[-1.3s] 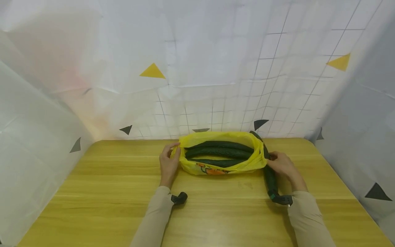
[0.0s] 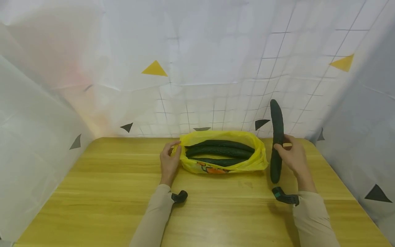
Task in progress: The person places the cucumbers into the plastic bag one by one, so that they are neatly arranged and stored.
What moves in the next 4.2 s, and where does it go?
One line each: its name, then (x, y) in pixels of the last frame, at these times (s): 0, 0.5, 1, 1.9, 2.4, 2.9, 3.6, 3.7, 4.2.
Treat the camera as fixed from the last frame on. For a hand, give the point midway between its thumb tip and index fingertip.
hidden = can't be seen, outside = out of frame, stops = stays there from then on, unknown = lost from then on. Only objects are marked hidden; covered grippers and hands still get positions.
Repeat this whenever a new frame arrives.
long dark green cucumber: (278, 140) (285, 133) (290, 127) (287, 123) (285, 121) (282, 119) (274, 120) (273, 121) (264, 127)
right hand: (284, 139) (291, 134) (295, 129) (290, 127) (286, 126) (282, 125) (273, 126) (272, 126) (265, 129)

